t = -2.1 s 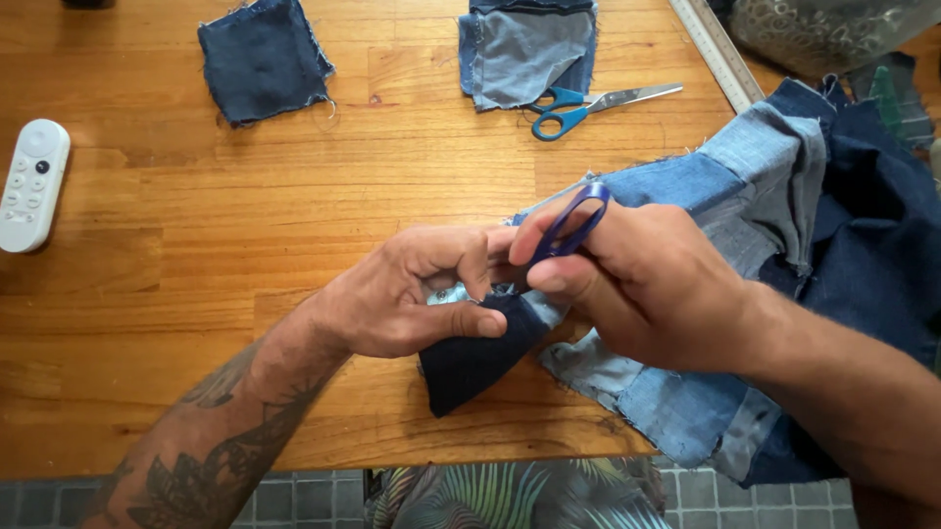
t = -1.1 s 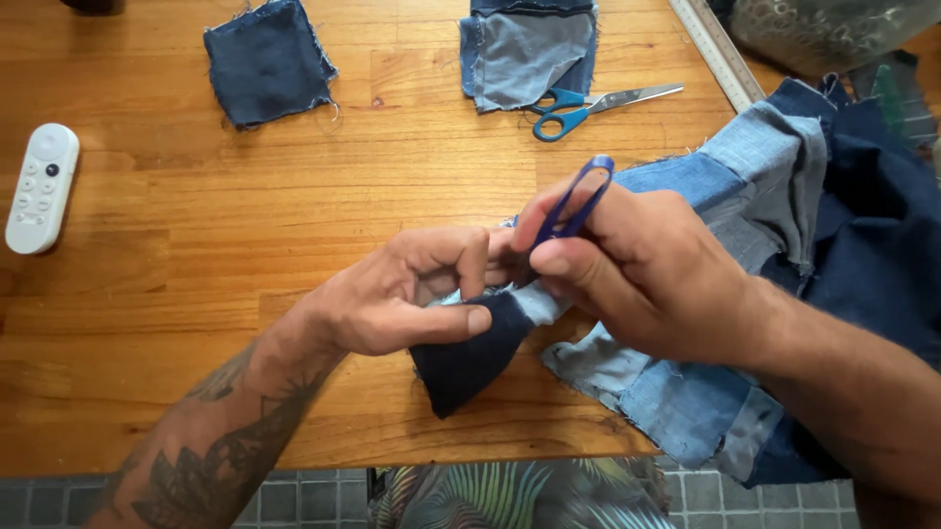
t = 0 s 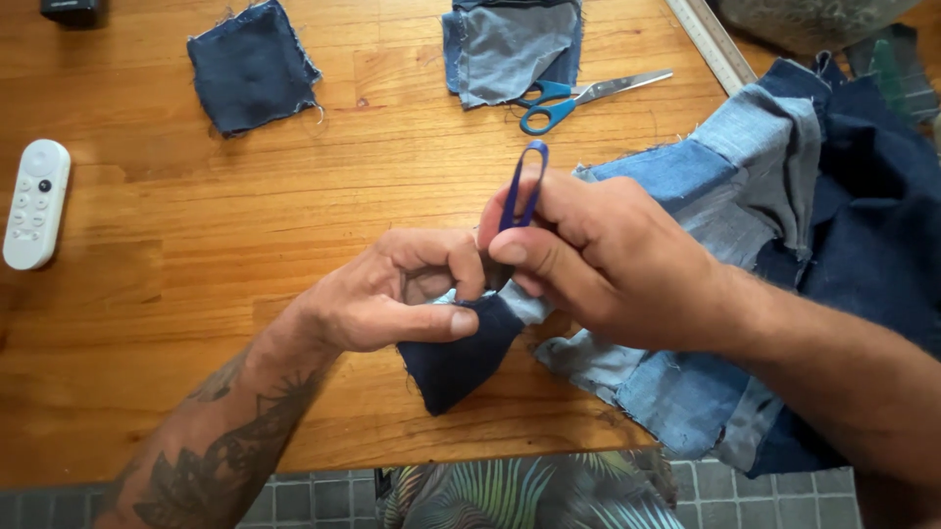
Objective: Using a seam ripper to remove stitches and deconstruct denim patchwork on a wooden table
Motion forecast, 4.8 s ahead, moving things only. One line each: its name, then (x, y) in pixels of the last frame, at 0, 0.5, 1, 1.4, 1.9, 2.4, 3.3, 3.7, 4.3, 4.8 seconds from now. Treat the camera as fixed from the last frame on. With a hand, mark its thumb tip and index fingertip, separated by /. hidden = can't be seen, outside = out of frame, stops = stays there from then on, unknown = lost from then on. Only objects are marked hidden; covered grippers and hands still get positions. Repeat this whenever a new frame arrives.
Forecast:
purple thread snips: (516, 212) (522, 210) (518, 211) (525, 206) (518, 222) (520, 219) (526, 222) (523, 226) stops
denim patchwork fabric: (728, 232) (725, 232) (719, 232) (721, 230) (713, 232) (684, 229) (676, 238) stops
left hand: (470, 322)/(451, 314) (466, 326)/(449, 315) (462, 327)/(448, 315) (460, 328)/(445, 318) (459, 331)/(446, 319) (446, 334)/(437, 321) (447, 342)/(438, 321) (451, 340)/(440, 319) (448, 339)/(441, 316) (442, 335)/(438, 313)

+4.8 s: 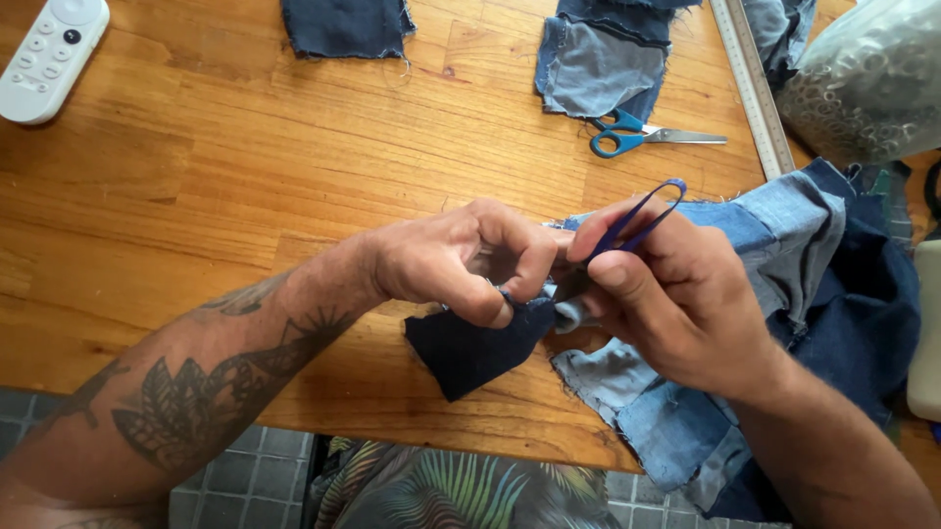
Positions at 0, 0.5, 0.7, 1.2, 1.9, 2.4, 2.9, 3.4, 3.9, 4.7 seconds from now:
purple thread snips: (617, 240) (617, 242) (616, 241) (694, 202) (742, 178) (814, 148) (662, 215) (648, 215) stops
denim patchwork fabric: (770, 282) (771, 283) (770, 282) (827, 294) (857, 306) (754, 365) (812, 287) stops
left hand: (502, 322)/(503, 299) (502, 324)/(500, 299) (501, 320)/(501, 299) (506, 269)/(489, 259) (575, 265)/(544, 247) (566, 252)/(535, 262) (557, 257)/(536, 276) (565, 260)/(542, 282) (562, 257)/(536, 279) (560, 255)/(530, 279)
right hand: (602, 253)/(580, 256) (602, 256)/(582, 254) (599, 258)/(578, 256) (666, 251)/(623, 228) (643, 195)/(693, 179) (769, 146)/(776, 55) (635, 235)/(608, 222) (622, 230)/(599, 227) (620, 227)/(601, 229) (626, 223)/(602, 224)

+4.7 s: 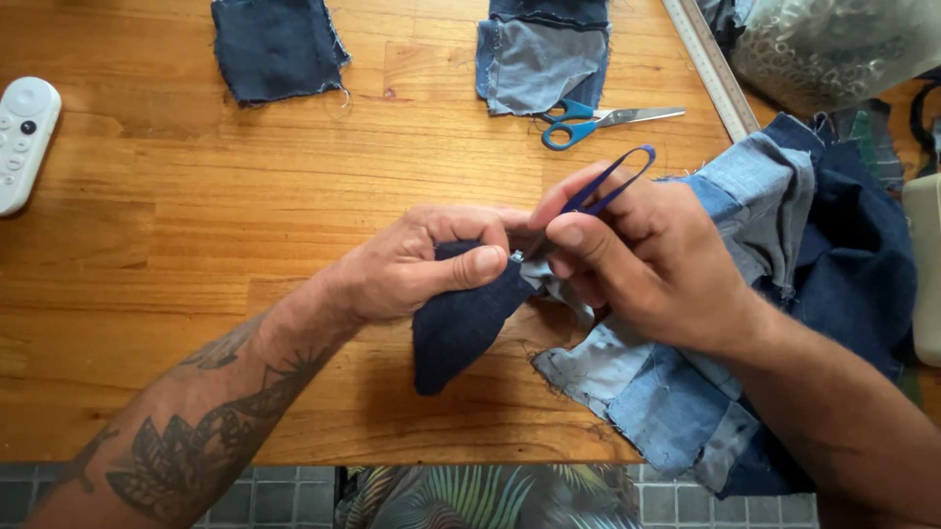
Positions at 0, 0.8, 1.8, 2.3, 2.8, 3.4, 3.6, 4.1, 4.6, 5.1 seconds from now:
purple thread snips: (588, 203) (587, 207) (587, 202) (587, 201) (592, 198) (587, 210) (666, 231) (618, 181) (629, 166) (653, 119)
denim patchwork fabric: (750, 260) (751, 263) (748, 260) (747, 261) (748, 260) (749, 261) (781, 265) (758, 259) (753, 255) (692, 318)
left hand: (500, 261)/(483, 286) (496, 254)/(474, 283) (494, 245)/(472, 277) (494, 245)/(470, 276) (491, 241)/(476, 276) (490, 241)/(475, 272) (488, 243)/(483, 274) (490, 229)/(495, 230) (499, 212)/(472, 246) (497, 210)/(544, 212)
right hand: (560, 219)/(542, 222) (559, 223)/(538, 225) (556, 214)/(537, 219) (557, 214)/(538, 219) (563, 211)/(546, 219) (559, 220)/(542, 221) (613, 199)/(581, 166) (549, 230)/(579, 199) (558, 211)/(590, 187) (616, 141)/(588, 100)

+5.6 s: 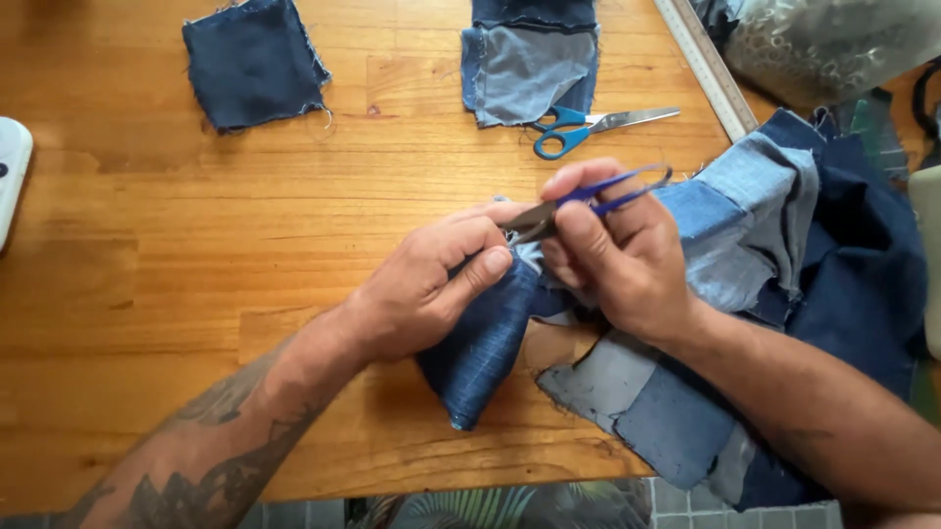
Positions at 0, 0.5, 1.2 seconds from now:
purple thread snips: (585, 198) (593, 225) (583, 234)
denim patchwork fabric: (720, 272) (705, 245) (701, 245)
right hand: (572, 212)/(554, 197) (562, 246)/(549, 230) (550, 258)/(542, 242)

